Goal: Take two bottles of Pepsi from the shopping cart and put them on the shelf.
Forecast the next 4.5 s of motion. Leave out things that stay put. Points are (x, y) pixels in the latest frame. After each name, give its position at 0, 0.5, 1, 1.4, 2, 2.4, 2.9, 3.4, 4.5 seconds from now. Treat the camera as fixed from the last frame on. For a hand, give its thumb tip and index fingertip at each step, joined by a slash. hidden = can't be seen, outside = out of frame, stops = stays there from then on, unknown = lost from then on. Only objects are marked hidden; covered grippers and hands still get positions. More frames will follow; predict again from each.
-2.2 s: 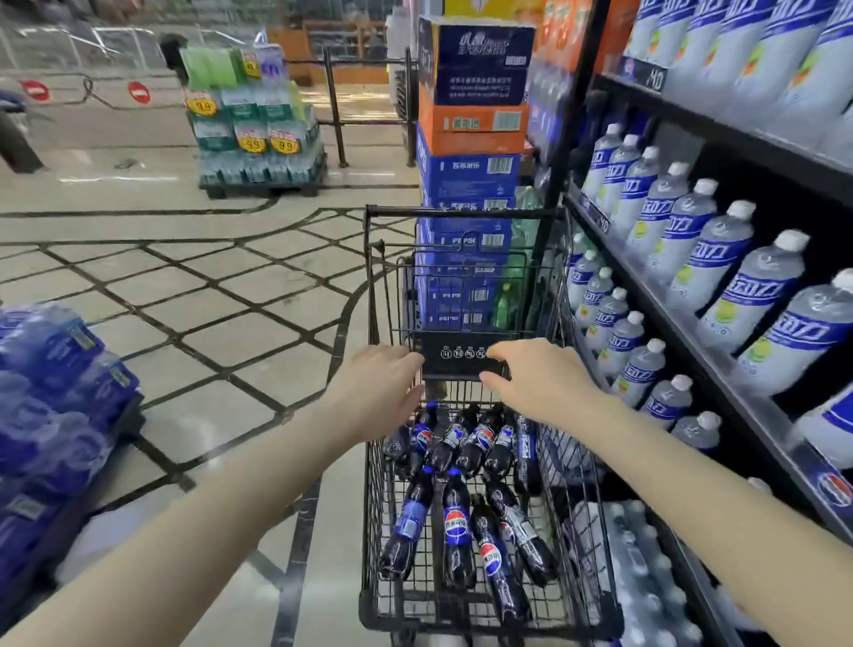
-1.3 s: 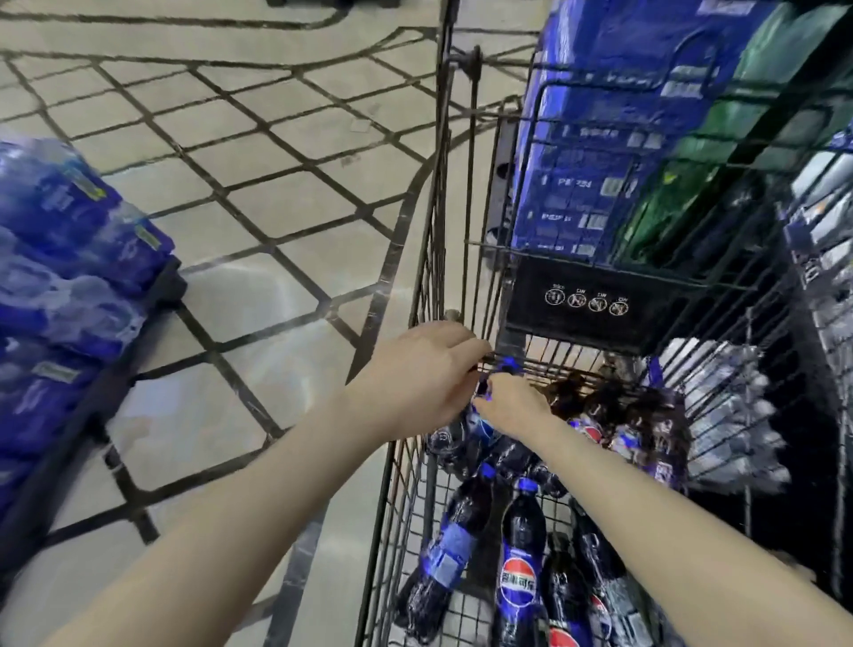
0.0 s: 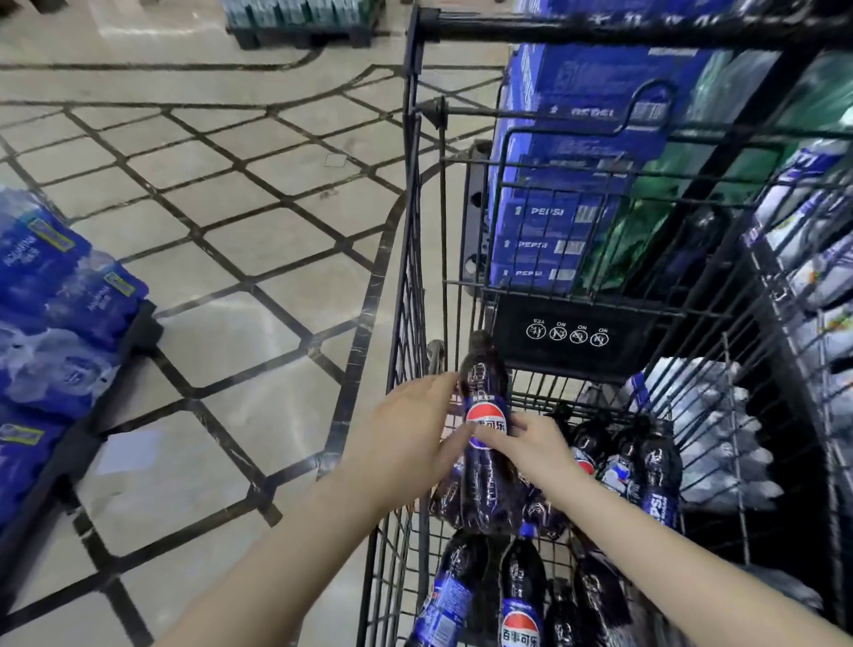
Pepsi bottle with black cap and dark blue label: (486, 430) (518, 432) (472, 457) (403, 476) (392, 460) (392, 461) (404, 472) outside hidden
Pepsi bottle with blue cap: (481, 448) (481, 448) (481, 448) (481, 448) (484, 451) (477, 455) (497, 449) outside hidden
left hand: (480, 415)/(460, 361) (543, 409)/(524, 379) (486, 439)/(470, 403) (425, 459)/(409, 419) (403, 447)/(402, 411) (399, 445)/(401, 407) (416, 459)/(414, 417) outside/(475, 610) unknown
right hand: (472, 430)/(479, 426) (502, 448)/(502, 401) (499, 403)/(472, 415) (511, 443)/(513, 445) (468, 446)/(476, 447) (455, 442)/(472, 444) (479, 431)/(491, 422) outside/(669, 592) unknown

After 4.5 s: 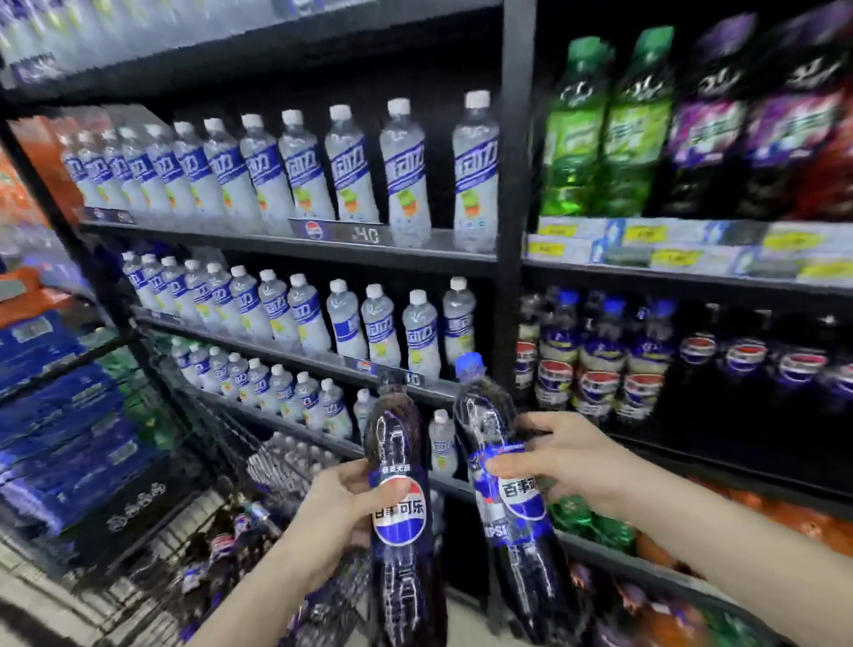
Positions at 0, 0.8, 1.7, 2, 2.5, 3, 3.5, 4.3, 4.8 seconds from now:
Pepsi bottle with black cap and dark blue label: (399, 511) outside outside outside outside outside outside outside outside
Pepsi bottle with blue cap: (509, 494) hidden outside outside outside outside outside outside outside
left hand: (418, 503)/(408, 482) outside outside outside outside outside outside outside outside
right hand: (490, 477)/(488, 450) outside outside outside outside outside outside outside outside

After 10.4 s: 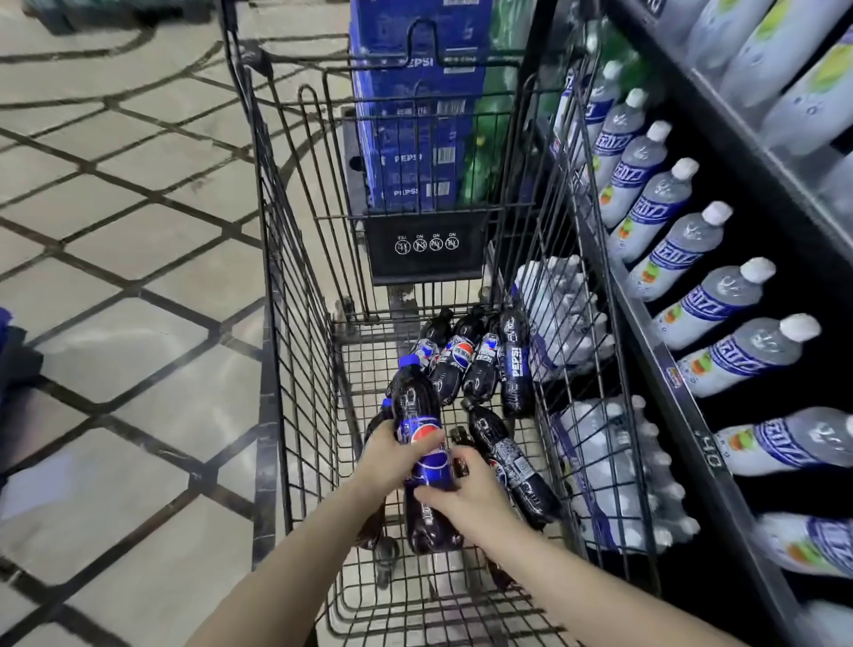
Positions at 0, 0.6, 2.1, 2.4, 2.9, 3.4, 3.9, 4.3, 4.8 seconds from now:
Pepsi bottle with blue cap: (424, 451) (408, 488) (517, 378) outside hidden hidden hidden hidden hidden
Pepsi bottle with black cap and dark blue label: (482, 498) (485, 504) (694, 403) hidden hidden hidden hidden hidden hidden
left hand: (446, 434)/(423, 435) (427, 473)/(407, 460) (613, 384)/(516, 283) unknown
right hand: (412, 498)/(437, 460) (469, 490)/(503, 445) (678, 395)/(778, 249) unknown

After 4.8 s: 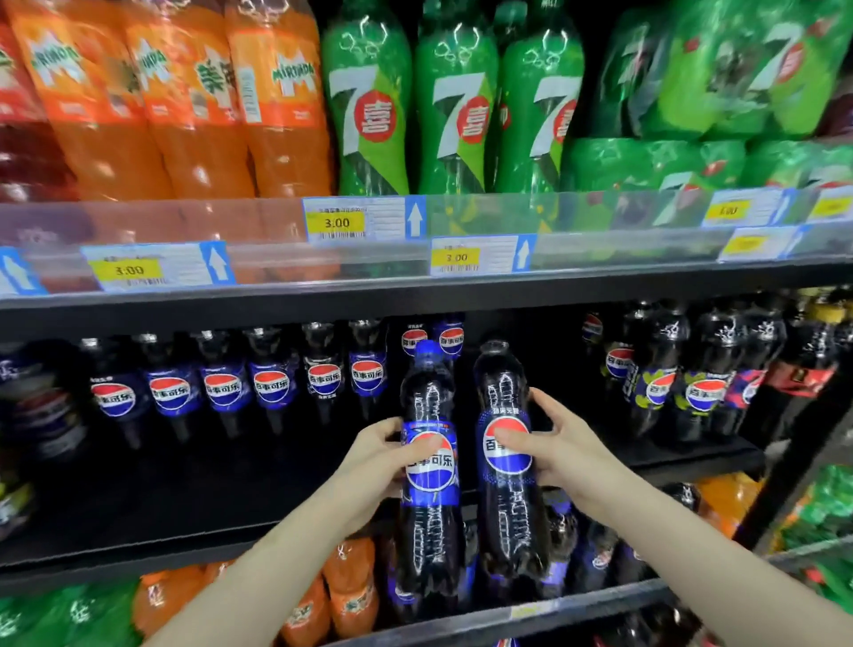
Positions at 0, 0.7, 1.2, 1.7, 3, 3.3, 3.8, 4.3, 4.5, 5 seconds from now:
Pepsi bottle with blue cap: (431, 466) (425, 380) (435, 382) (431, 380) (419, 360) (419, 360) (419, 360) hidden hidden hidden
Pepsi bottle with black cap and dark blue label: (507, 452) (482, 375) (482, 382) (478, 382) (460, 356) (460, 356) (460, 356) hidden hidden hidden
left hand: (448, 443)/(436, 431) (435, 379)/(425, 355) (449, 389)/(437, 356) (440, 432)/(408, 412) (426, 407)/(404, 400) (377, 408)/(363, 392) (29, 544)/(38, 489) unknown
right hand: (492, 438)/(515, 390) (470, 377)/(478, 354) (472, 392)/(477, 360) (467, 436)/(488, 400) (457, 393)/(460, 378) (417, 405)/(414, 377) (89, 524)/(106, 453) unknown

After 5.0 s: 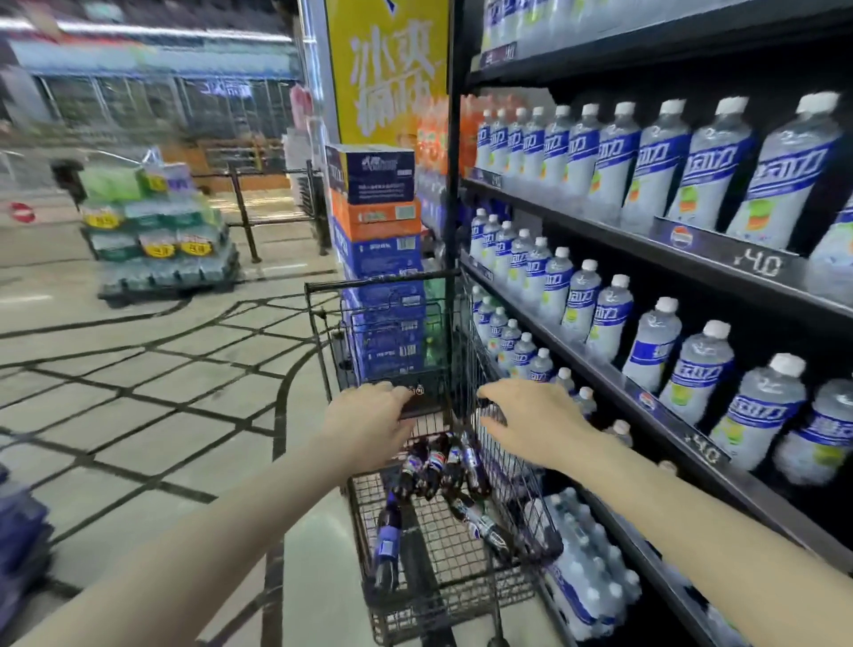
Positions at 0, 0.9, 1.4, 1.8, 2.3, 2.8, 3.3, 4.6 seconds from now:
Pepsi bottle with black cap and black label: (481, 524) (481, 524) (471, 518) (457, 500) (424, 440) (424, 434) (419, 443) (417, 448)
left hand: (420, 409)/(409, 392) (422, 448)/(416, 444) (424, 476)/(420, 476) (431, 482)/(423, 480) (430, 435)/(424, 437) (431, 427)/(429, 436) (424, 436)/(421, 441) (422, 441)/(418, 445)
right hand: (474, 406)/(470, 377) (465, 486)/(460, 478) (468, 526)/(477, 504) (447, 511)/(458, 497) (415, 449)/(419, 436) (417, 439)/(420, 429) (435, 428)/(443, 433) (458, 461)/(477, 435)

